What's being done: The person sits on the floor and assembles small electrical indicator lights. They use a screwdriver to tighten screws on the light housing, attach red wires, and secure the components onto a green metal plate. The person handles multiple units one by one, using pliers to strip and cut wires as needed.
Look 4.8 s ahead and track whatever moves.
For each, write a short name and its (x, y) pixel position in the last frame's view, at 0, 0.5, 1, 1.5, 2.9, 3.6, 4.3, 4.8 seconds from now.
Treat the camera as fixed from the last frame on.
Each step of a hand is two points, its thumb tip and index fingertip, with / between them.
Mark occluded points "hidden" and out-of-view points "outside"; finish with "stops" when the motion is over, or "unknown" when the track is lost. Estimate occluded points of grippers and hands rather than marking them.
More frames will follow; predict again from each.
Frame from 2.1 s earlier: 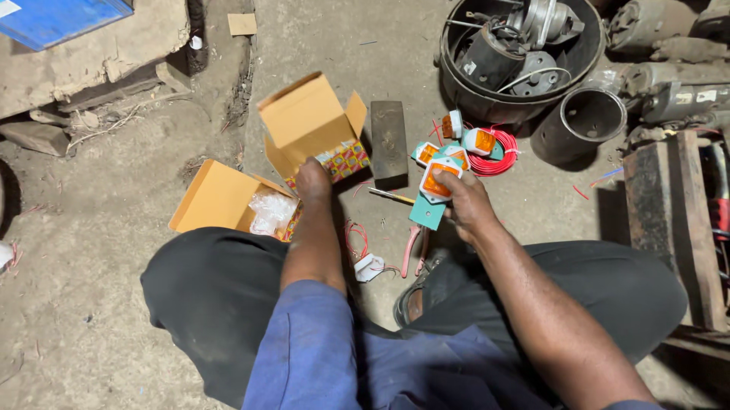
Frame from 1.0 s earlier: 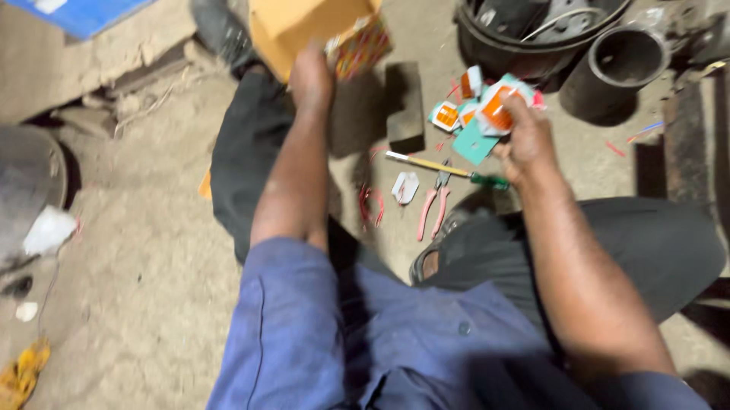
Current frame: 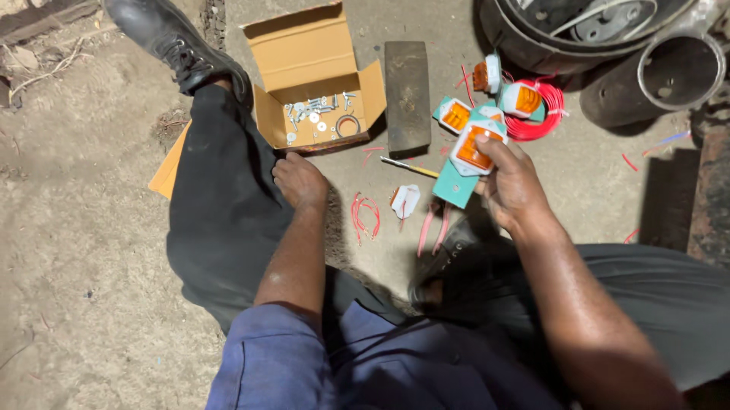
amber indicator light on green plate: (474, 151) (458, 155) (462, 154) (456, 142) (449, 188) (407, 186) (368, 150) (357, 159)
small red and yellow carton: hidden (283, 188) (285, 189) (296, 182) (287, 107) stops
left hand: (302, 165)/(295, 162) (267, 188)/(255, 190) (286, 200)/(271, 197) (293, 183)/(291, 183) (428, 185)/(418, 161) (408, 193)/(407, 174) (369, 154)/(376, 135) (360, 159)/(365, 141)
right hand: (485, 139)/(470, 134) (470, 143)/(455, 134) (474, 141)/(459, 131) (460, 130)/(454, 120) (446, 180)/(446, 168) (431, 180)/(413, 176) (436, 205)/(438, 188) (411, 220)/(421, 201)

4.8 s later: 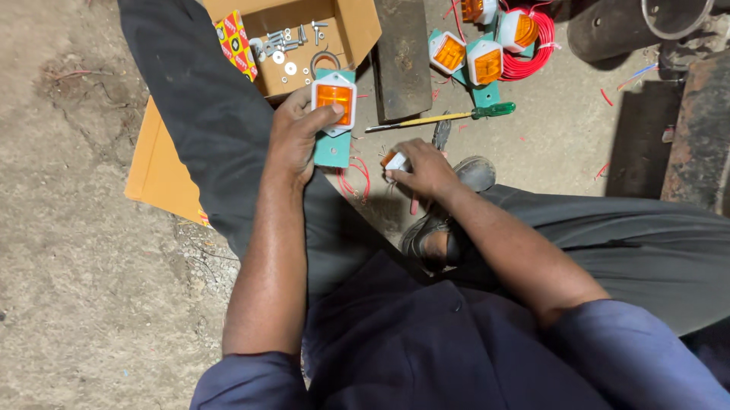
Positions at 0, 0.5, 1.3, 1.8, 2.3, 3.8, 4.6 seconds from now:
amber indicator light on green plate: (333, 110) (373, 122) (377, 125) (375, 123) (379, 122) (376, 118) (378, 116)
white indicator light without plate: (395, 163) (398, 202) stops
pink-handled pliers: (427, 173) (427, 173) (427, 173) (427, 173) (427, 173) (466, 147) (443, 93)
left hand: (339, 111)/(340, 88) (379, 126)/(380, 102) (380, 128)/(380, 108) (379, 128)/(379, 111) (383, 128)/(381, 113) (381, 124)/(376, 104) (383, 121)/(379, 101)
right hand: (388, 175)/(395, 154) (381, 155)/(386, 147) (422, 127)/(422, 120) (396, 102)/(396, 93) (393, 107)/(391, 97) (458, 174)/(463, 147) (442, 120)/(436, 115)

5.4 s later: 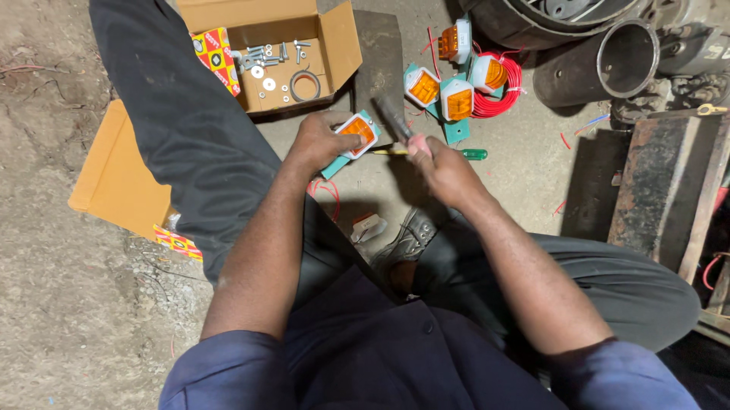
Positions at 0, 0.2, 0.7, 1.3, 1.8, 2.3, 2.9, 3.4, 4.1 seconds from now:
amber indicator light on green plate: (356, 138) (355, 137) (360, 138) (361, 139) (359, 139) (357, 140) (357, 138) (358, 138) (342, 116)
pink-handled pliers: (411, 138) (424, 107) (376, 92) (406, 97) (437, 116) (445, 117) (405, 154) (404, 161) (412, 188)
left hand: (360, 144)/(358, 125) (359, 143)/(358, 126) (366, 145)/(362, 130) (365, 146)/(363, 128) (366, 142)/(361, 129) (365, 139)/(361, 127) (365, 138)/(360, 125) (363, 135)/(361, 122) (341, 112)/(336, 85)
right hand: (412, 147)/(416, 144) (413, 138)/(414, 133) (374, 121)/(378, 109) (396, 126)/(401, 113) (444, 152)/(423, 150) (445, 149)/(429, 150) (417, 154)/(410, 148) (408, 158)/(412, 157) (405, 196)/(416, 175)

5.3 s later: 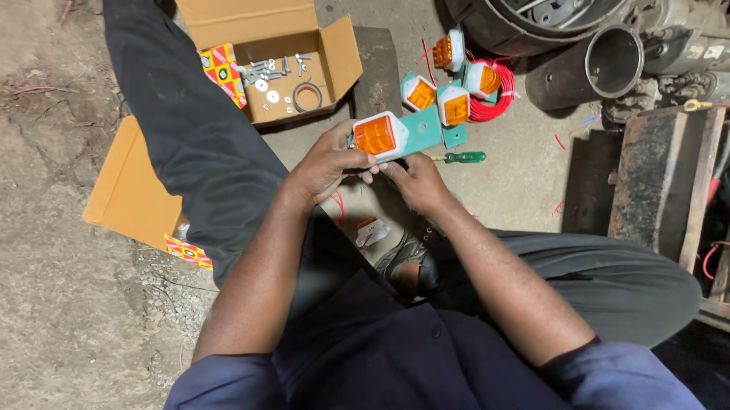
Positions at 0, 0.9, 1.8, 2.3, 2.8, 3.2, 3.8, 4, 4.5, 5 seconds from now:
amber indicator light on green plate: (384, 136) (372, 142) (350, 146) (352, 146) (349, 149) (347, 150) (347, 147) (349, 146) stops
pink-handled pliers: hidden (445, 202) (445, 202) (445, 202) hidden hidden hidden hidden hidden (419, 196)
left hand: (372, 159)/(379, 133) (364, 151)/(363, 138) (352, 151)/(345, 137) (354, 149)/(349, 136) (353, 150)/(350, 139) (352, 150)/(346, 137) (351, 148)/(346, 139) (353, 147)/(347, 140) (353, 146)/(347, 140) (352, 142)/(347, 140)
right hand: (381, 165)/(380, 153) (366, 178)/(366, 178) (356, 194)/(366, 190) (386, 150)/(386, 140) (365, 135)/(366, 126) (365, 139)/(363, 132) (363, 140)/(359, 129) (362, 139)/(359, 128) (365, 140)/(363, 126) (415, 211)/(429, 194)

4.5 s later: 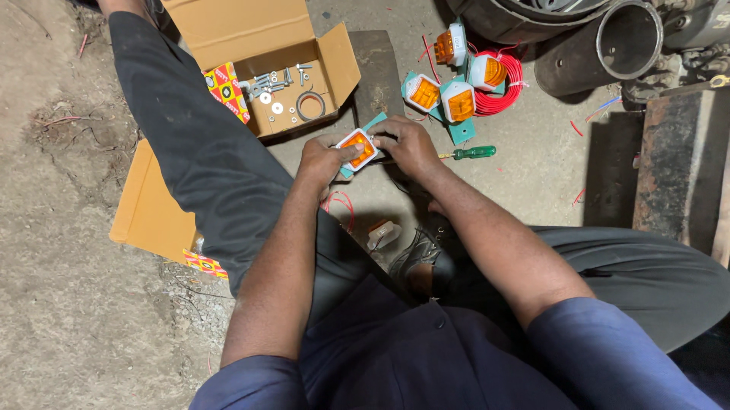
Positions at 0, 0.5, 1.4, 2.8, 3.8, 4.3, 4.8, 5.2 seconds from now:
amber indicator light on green plate: (358, 148) (359, 143) (365, 143) (363, 142) (354, 135) (420, 145) (558, 141) (528, 147)
pink-handled pliers: hidden (431, 194) (451, 112) (417, 130) (415, 185) (420, 206) stops
left hand: (362, 149)/(356, 143) (361, 144)/(356, 142) (368, 144)/(361, 141) (365, 140)/(358, 142) (352, 132)/(347, 129) (408, 153)/(406, 137) (435, 160)/(430, 150) (432, 167)/(431, 160)
right hand: (373, 142)/(370, 128) (429, 209)/(443, 191) (448, 155)/(440, 143) (424, 154)/(421, 148) (413, 191)/(418, 181) (421, 159)/(423, 144) (548, 155)/(553, 112) (525, 153)/(528, 114)

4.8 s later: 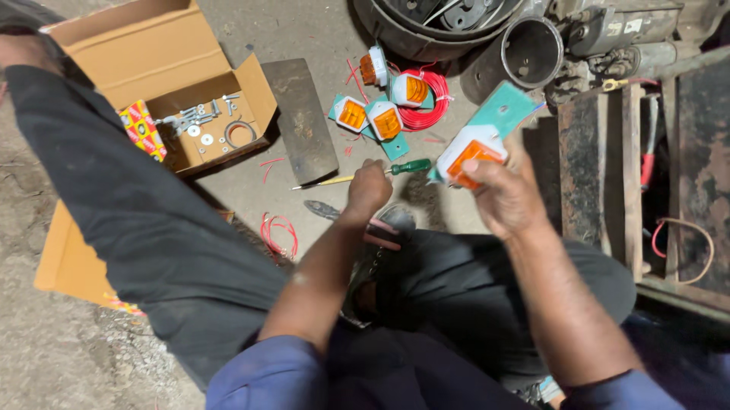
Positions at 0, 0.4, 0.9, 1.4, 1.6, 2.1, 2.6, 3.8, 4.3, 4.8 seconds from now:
amber indicator light on green plate: (479, 150) (454, 158) (441, 143) (402, 142) (399, 139) (411, 122) (414, 122) (402, 125) (405, 121) (412, 118)
screwdriver with green handle and yellow shaft: (358, 177) (352, 171) (367, 233) (343, 290) (351, 282) (368, 240) (376, 233) (348, 229) (347, 215) (351, 227)
left hand: (390, 175)/(385, 166) (389, 182)/(388, 176) (324, 207)/(332, 201) (306, 284)/(312, 272) (315, 312)/(314, 273) (305, 293)/(286, 271) (298, 295)/(301, 283) (282, 294)/(270, 270) (275, 295)/(262, 269) (270, 283)/(266, 264)
right hand: (469, 165)/(474, 123) (448, 164)/(453, 127) (425, 148)/(440, 106) (382, 150)/(398, 116) (376, 146)/(399, 115) (382, 138)/(412, 101) (384, 136)/(417, 100) (376, 136)/(413, 106) (378, 132)/(414, 100) (383, 129)/(420, 94)

